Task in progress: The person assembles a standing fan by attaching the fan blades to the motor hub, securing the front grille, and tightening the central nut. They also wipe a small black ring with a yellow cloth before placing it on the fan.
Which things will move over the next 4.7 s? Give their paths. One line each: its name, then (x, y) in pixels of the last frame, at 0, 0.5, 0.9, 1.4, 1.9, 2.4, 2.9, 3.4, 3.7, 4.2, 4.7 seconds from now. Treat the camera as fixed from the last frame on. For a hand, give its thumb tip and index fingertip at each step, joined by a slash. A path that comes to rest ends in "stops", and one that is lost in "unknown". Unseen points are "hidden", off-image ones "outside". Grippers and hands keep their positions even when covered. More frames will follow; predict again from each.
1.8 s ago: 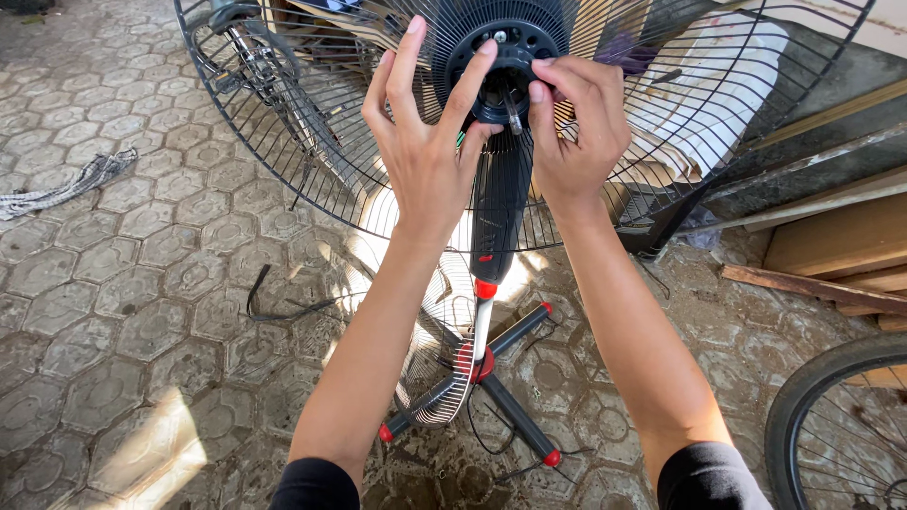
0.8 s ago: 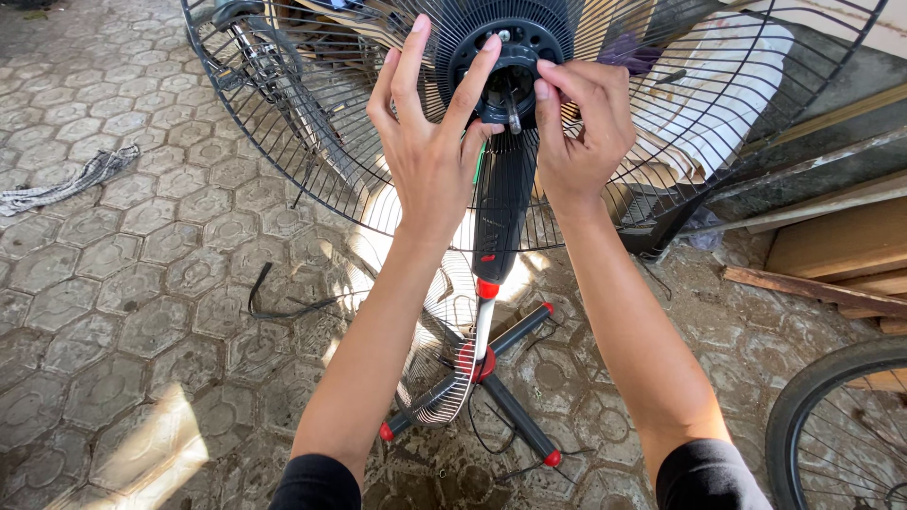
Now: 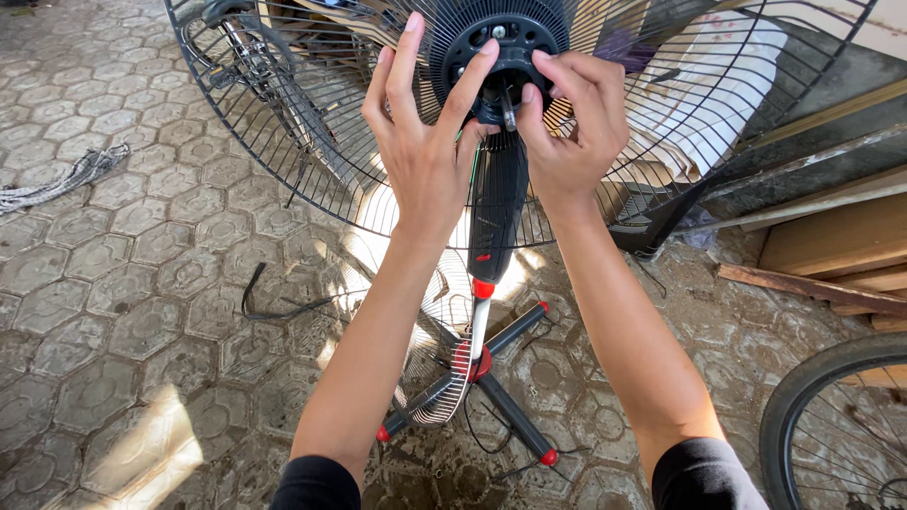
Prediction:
left hand: (488, 109)/(489, 64) (481, 106)/(485, 59) (478, 102)/(475, 47) (455, 102)/(476, 56) (461, 86)/(472, 35) (469, 54)/(460, 51) (524, 135)/(467, 54) (527, 136)/(473, 51) (523, 131)/(471, 63) (526, 125)/(455, 58) (530, 129)/(455, 63)
right hand: (529, 87)/(542, 56) (524, 88)/(536, 58) (525, 94)/(540, 87) (489, 132)/(532, 60) (479, 128)/(537, 73) (481, 117)/(527, 55) (461, 104)/(532, 66) (452, 104)/(521, 42) (457, 99)/(513, 38) (471, 118)/(540, 59) (465, 123)/(535, 58)

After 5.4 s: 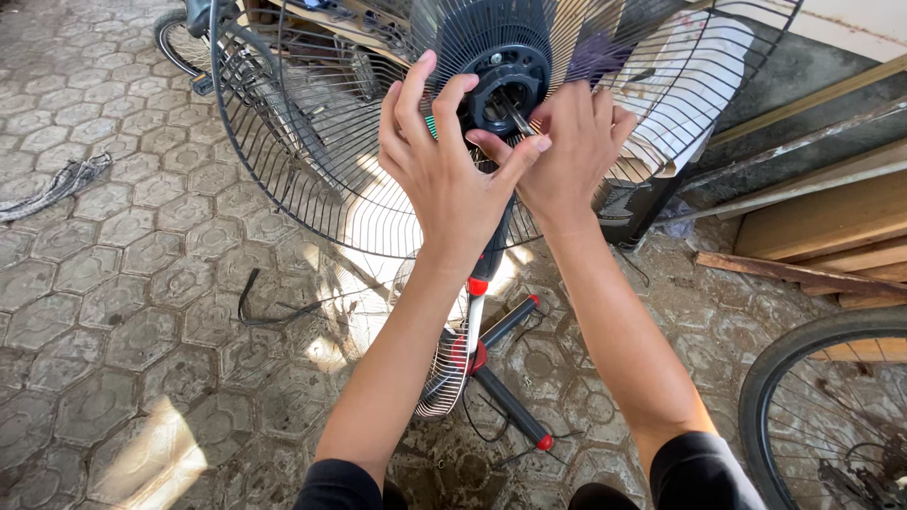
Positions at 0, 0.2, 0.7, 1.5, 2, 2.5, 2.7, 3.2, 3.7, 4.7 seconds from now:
left hand: (548, 139)/(470, 80) (551, 135)/(468, 74) (548, 138)/(465, 77) (545, 143)/(474, 82) (546, 141)/(482, 86) (528, 150)/(476, 84) (475, 139)/(470, 91) (481, 147)/(438, 88) (463, 147)/(462, 94) (467, 129)/(458, 82)
right hand: (476, 138)/(544, 106) (481, 140)/(544, 87) (492, 142)/(546, 75) (486, 145)/(546, 86) (500, 142)/(548, 83) (503, 143)/(536, 68) (490, 142)/(517, 76) (479, 147)/(522, 71) (490, 143)/(532, 85) (499, 131)/(523, 79)

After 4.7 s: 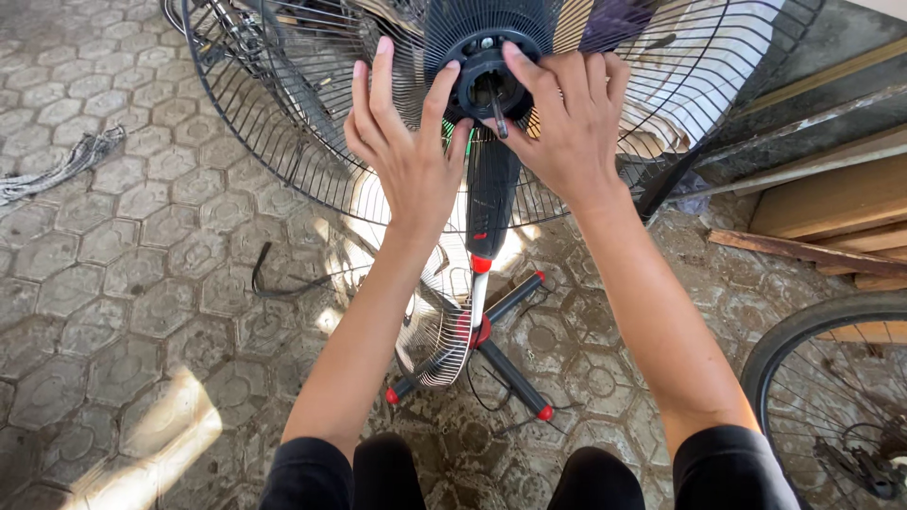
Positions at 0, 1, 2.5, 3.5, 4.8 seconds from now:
left hand: (464, 110)/(453, 63) (466, 122)/(447, 68) (463, 131)/(438, 73) (522, 133)/(443, 71) (520, 127)/(432, 82)
right hand: (496, 113)/(520, 60) (470, 124)/(519, 54) (467, 119)/(528, 74) (474, 127)/(536, 108) (478, 119)/(513, 50)

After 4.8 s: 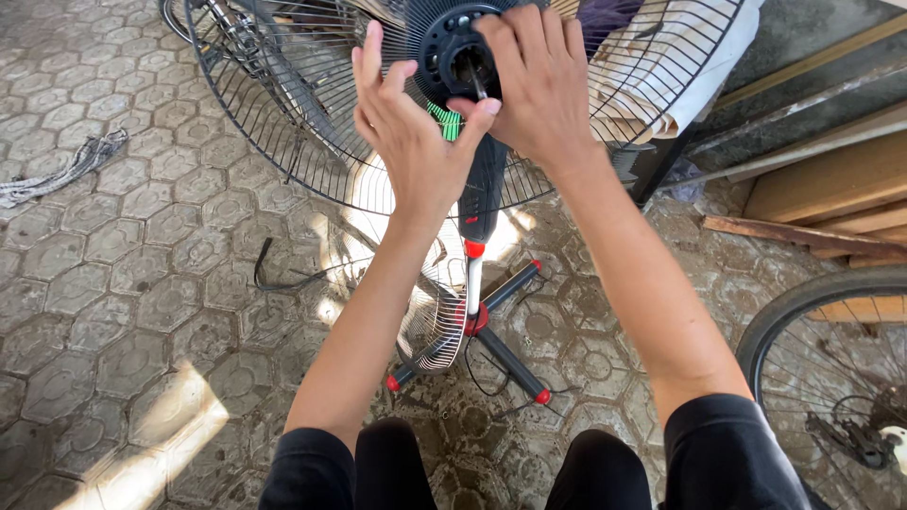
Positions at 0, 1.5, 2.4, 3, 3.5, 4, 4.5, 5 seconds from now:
left hand: (496, 103)/(412, 63) (487, 110)/(403, 70) (486, 110)/(400, 69) (483, 108)/(399, 65) (491, 102)/(412, 57) (493, 99)/(447, 42) (483, 98)/(436, 43) (485, 101)/(441, 47)
right hand: (458, 98)/(485, 31) (474, 98)/(490, 45) (459, 98)/(473, 32) (492, 93)/(464, 38) (453, 92)/(489, 28) (454, 86)/(486, 20) (433, 76)/(500, 36) (442, 67)/(505, 38)

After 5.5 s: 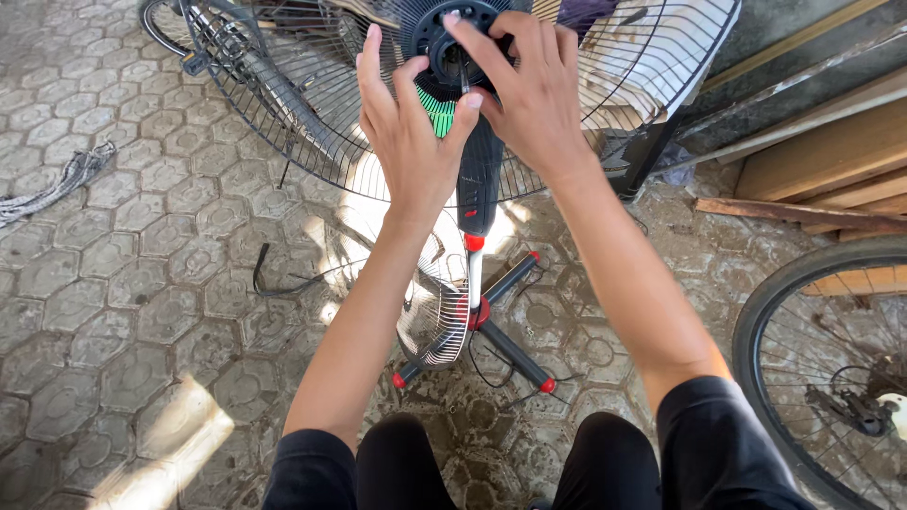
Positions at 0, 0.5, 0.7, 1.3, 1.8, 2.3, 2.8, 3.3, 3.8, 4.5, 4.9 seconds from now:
left hand: (481, 92)/(426, 54) (488, 97)/(432, 62) (486, 100)/(431, 66) (461, 156)/(429, 122) (448, 158)/(443, 149) unknown
right hand: (479, 91)/(464, 26) (470, 80)/(466, 26) (460, 84)/(462, 25) (489, 179)/(495, 125) (481, 164)/(484, 94) unknown

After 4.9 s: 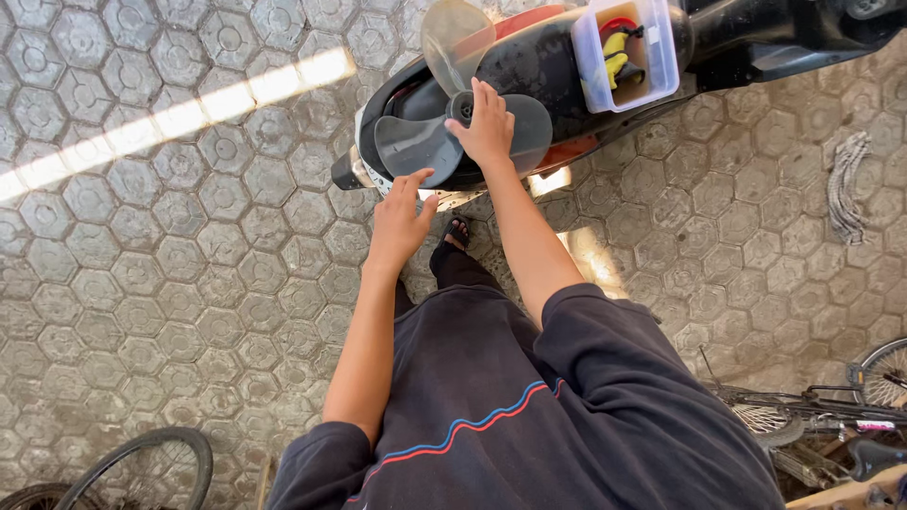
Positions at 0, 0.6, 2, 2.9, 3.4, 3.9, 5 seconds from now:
translucent three-blade fan propeller: (466, 109) (528, 157) outside outside outside outside outside
left hand: (435, 198)/(429, 172) (396, 146)/(396, 125) outside outside outside outside outside
right hand: (451, 125)/(475, 82) (530, 161)/(558, 136) outside outside outside outside outside

